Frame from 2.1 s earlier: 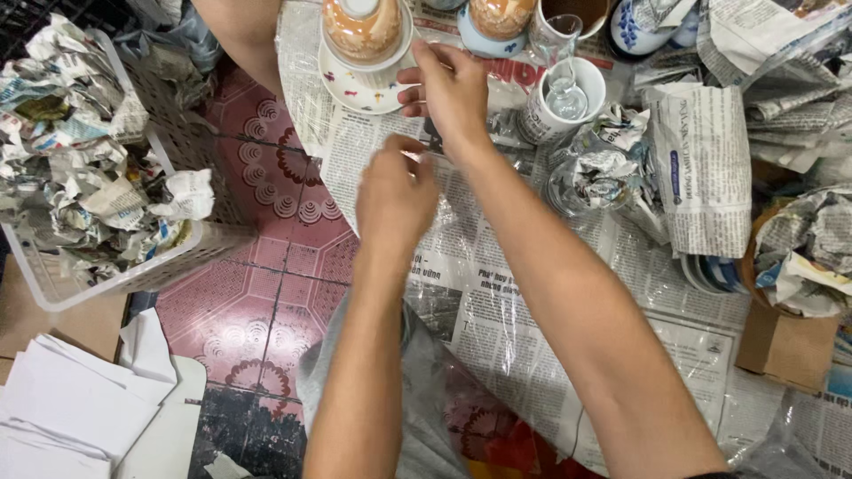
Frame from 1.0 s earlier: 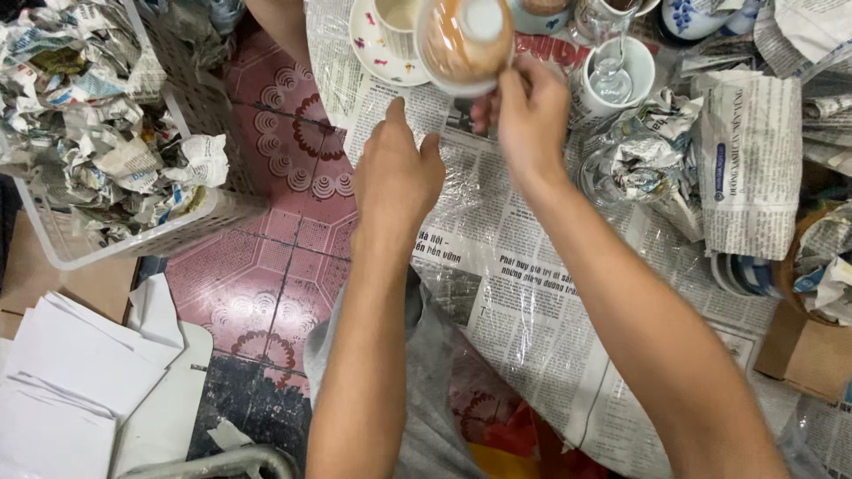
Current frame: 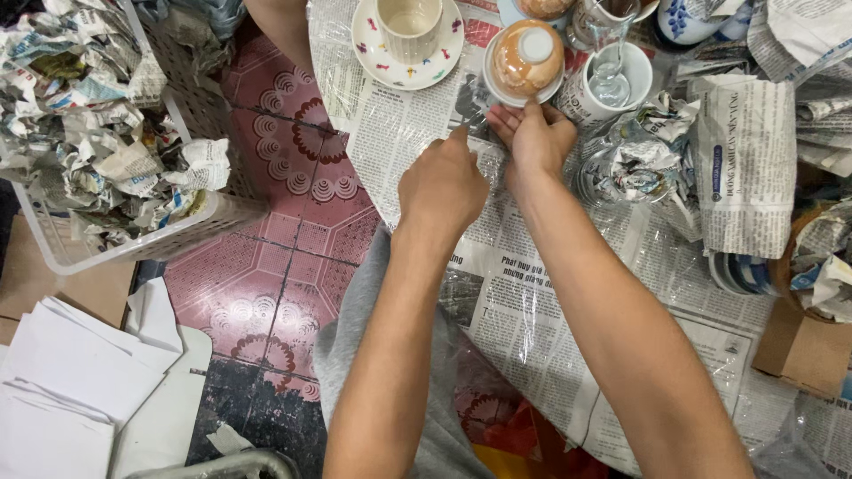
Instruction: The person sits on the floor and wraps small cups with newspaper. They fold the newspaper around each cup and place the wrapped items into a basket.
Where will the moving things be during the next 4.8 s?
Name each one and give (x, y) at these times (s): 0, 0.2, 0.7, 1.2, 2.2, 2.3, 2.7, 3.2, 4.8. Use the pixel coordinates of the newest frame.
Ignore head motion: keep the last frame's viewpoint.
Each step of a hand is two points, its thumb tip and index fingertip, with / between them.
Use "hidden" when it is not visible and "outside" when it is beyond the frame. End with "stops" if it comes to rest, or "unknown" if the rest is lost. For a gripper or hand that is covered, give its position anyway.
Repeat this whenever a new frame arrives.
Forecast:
upside-down orange cup with white saucer: (526, 61) (520, 45) stops
cream cup with colorful patterned saucer: (407, 29) (407, 29) (400, 21) (426, 72) (432, 74) (431, 78) (443, 110) (454, 94) (454, 94)
left hand: (471, 163)/(460, 139) (467, 162)/(454, 145) (438, 168)/(428, 145) (447, 156)/(430, 119) (468, 149)/(442, 95) (467, 148)/(439, 95) (461, 134)/(422, 92) (463, 127)/(406, 80) (507, 225)/(518, 198)
right hand: (533, 95)/(521, 100) (530, 104)/(513, 107) (424, 70)/(414, 96) (469, 118)/(462, 141) outside outside (393, 50)/(381, 42) outside (544, 79)/(558, 73)

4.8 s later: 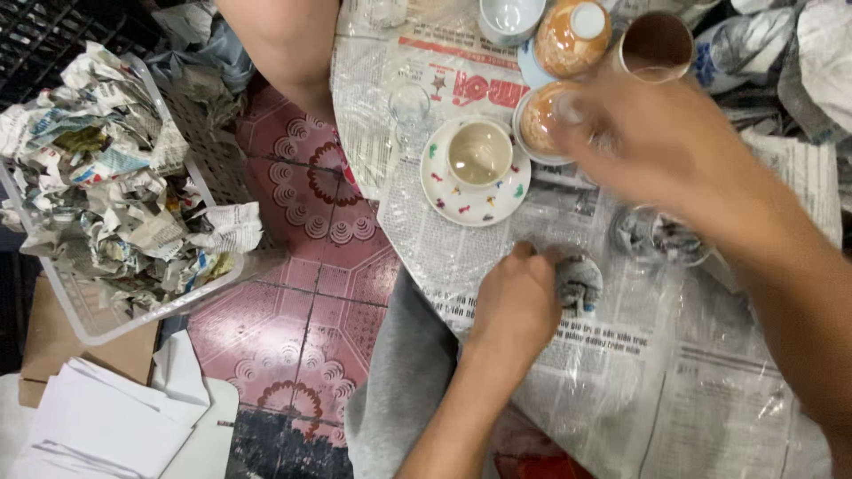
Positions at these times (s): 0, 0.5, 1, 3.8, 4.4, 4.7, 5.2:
ribbed cup stuffed with newspaper: hidden hidden (462, 24) (584, 227) stops
small white floral cup: hidden hidden hidden hidden (733, 232) (747, 292) (676, 348)
newspaper sheet with red letters and blue stripe: hidden hidden hidden hidden (738, 233) (752, 293) (677, 345)
cup wrapped in crumpled newspaper: hidden hidden hidden hidden (669, 306) (615, 324) (584, 317)
left hand: (539, 293)/(548, 264) (546, 298)/(543, 265) (552, 284)/(523, 247) (616, 298)/(606, 224) (618, 307)/(632, 263) (604, 326)/(609, 272) (570, 307)/(565, 273)

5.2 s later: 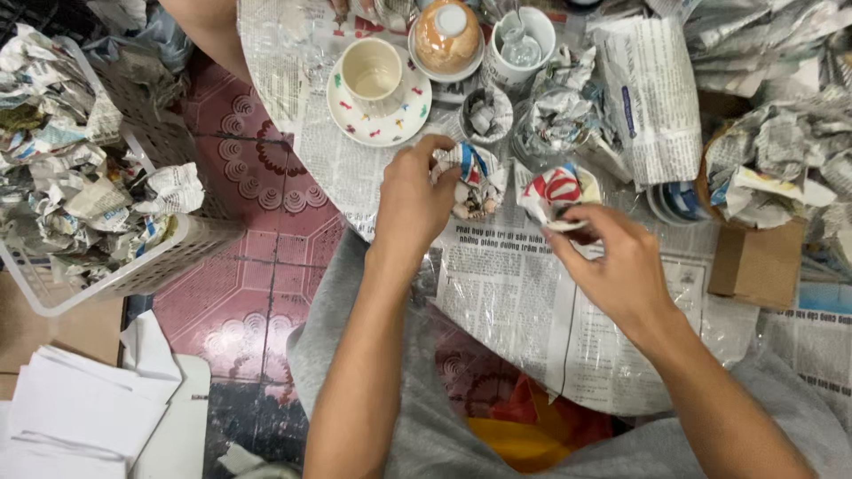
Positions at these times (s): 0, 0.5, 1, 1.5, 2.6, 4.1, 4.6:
small white floral cup: (559, 200) (598, 208) (658, 289) (632, 308) (631, 306) (691, 296) (601, 296)
newspaper sheet with red letters and blue stripe: (559, 197) (590, 203) (638, 276) (608, 296) (592, 289) (661, 238) (604, 209)
left hand: (455, 171)/(447, 142) (535, 241)/(571, 171) (647, 346)/(668, 245) (617, 310)/(618, 274) (573, 210)/(605, 219) (585, 300)/(581, 321) (582, 276)/(586, 257)
right hand: (556, 233)/(565, 214) (568, 241)/(588, 220) (648, 300)/(655, 275) (608, 338)/(620, 309) (609, 338)/(624, 312) (647, 317)/(667, 296) (593, 343)/(605, 295)

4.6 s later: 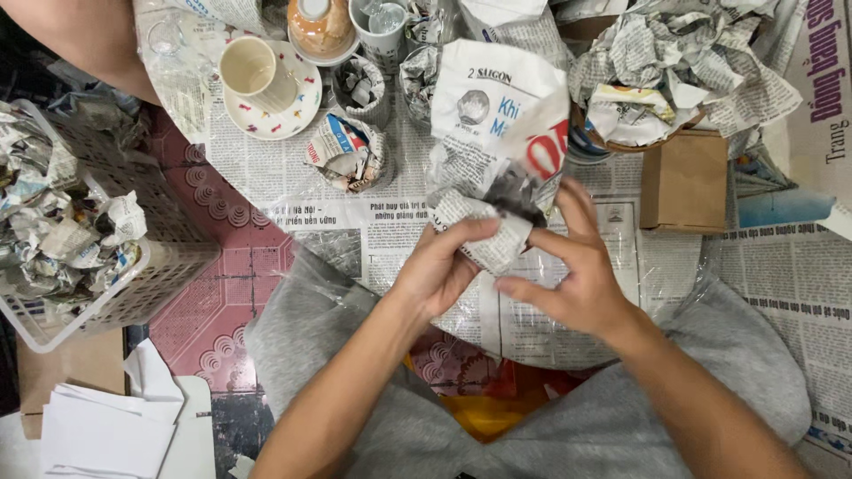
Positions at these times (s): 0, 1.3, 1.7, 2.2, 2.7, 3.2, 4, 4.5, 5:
small white floral cup: (490, 233) (490, 255) (539, 240) (530, 192) (527, 198) stops
newspaper sheet with red letters and blue stripe: (495, 153) (556, 181) (488, 253) (502, 280) (501, 299) (514, 310) (510, 267) (509, 269) (524, 307)
left hand: (487, 222)/(498, 206) (478, 208)/(493, 217) (445, 259)/(432, 247) (446, 244)/(423, 223) (422, 264)/(437, 236) (445, 319)/(488, 304) (491, 232)/(496, 224) (468, 218)/(482, 216) (483, 291)/(507, 197)
right hand: (507, 286)/(513, 237) (507, 262)/(515, 237) (553, 235)/(556, 227) (541, 188)/(547, 196) (549, 295)/(571, 225) (588, 260)/(590, 241) (508, 330)/(506, 297) (542, 279)/(540, 252) (559, 277)/(554, 247)

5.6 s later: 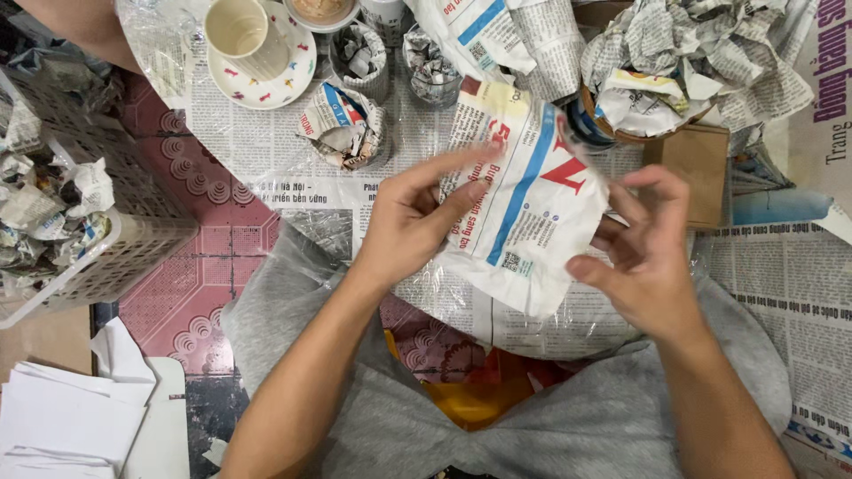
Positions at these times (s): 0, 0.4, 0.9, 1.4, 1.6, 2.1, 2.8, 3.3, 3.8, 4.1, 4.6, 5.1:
newspaper sheet with red letters and blue stripe: (523, 194) (545, 185) (535, 225) (532, 229) (527, 250) (532, 259) (534, 235) (536, 218) (566, 198) (516, 195) (525, 188) (523, 185)
left hand: (481, 195)/(483, 140) (503, 239)/(506, 163) (504, 230)/(495, 202) (497, 250)/(501, 211) (500, 262)/(513, 235) (489, 244)/(519, 228) (508, 251)/(525, 211) (512, 238)/(517, 204) (502, 202)/(505, 157) (493, 206)/(507, 153) (499, 211)/(510, 173) (503, 211)/(509, 184)
right hand: (577, 253)/(634, 175) (561, 242)/(579, 188) (578, 214)/(578, 193) (557, 247)/(570, 187) (551, 255)/(557, 196) (565, 249)/(551, 235) (555, 254)/(548, 215) (551, 231)/(550, 206) (575, 188)/(568, 168) (523, 212)/(511, 181) (522, 193)/(518, 183) (527, 215)/(519, 180)

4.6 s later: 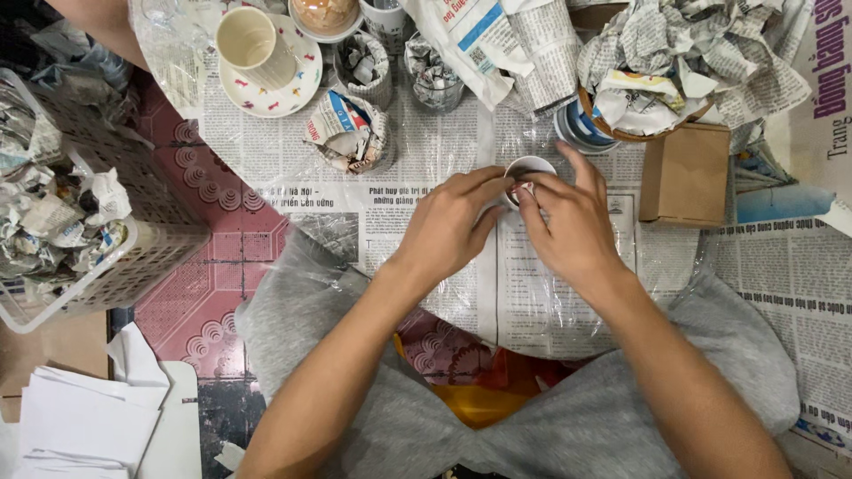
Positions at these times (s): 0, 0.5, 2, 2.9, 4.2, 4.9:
small white floral cup: (530, 182) (530, 185) (648, 160) stops
newspaper sheet with red letters and blue stripe: (524, 190) (524, 187) hidden (653, 160) stops
cup wrapped in crumpled newspaper: (347, 130) (347, 130) (347, 130) (500, 218) (530, 231) (522, 207)
left hand: (499, 213)/(509, 176) (503, 213)/(509, 186) (452, 202)/(449, 173) (492, 264)/(508, 167) (525, 265)/(531, 185) (497, 189)/(510, 176)
right hand: (522, 194)/(518, 185) (528, 216)/(519, 182) (593, 196)/(621, 168) (536, 234)/(528, 198) (567, 187)/(557, 173) (526, 234)/(538, 206)

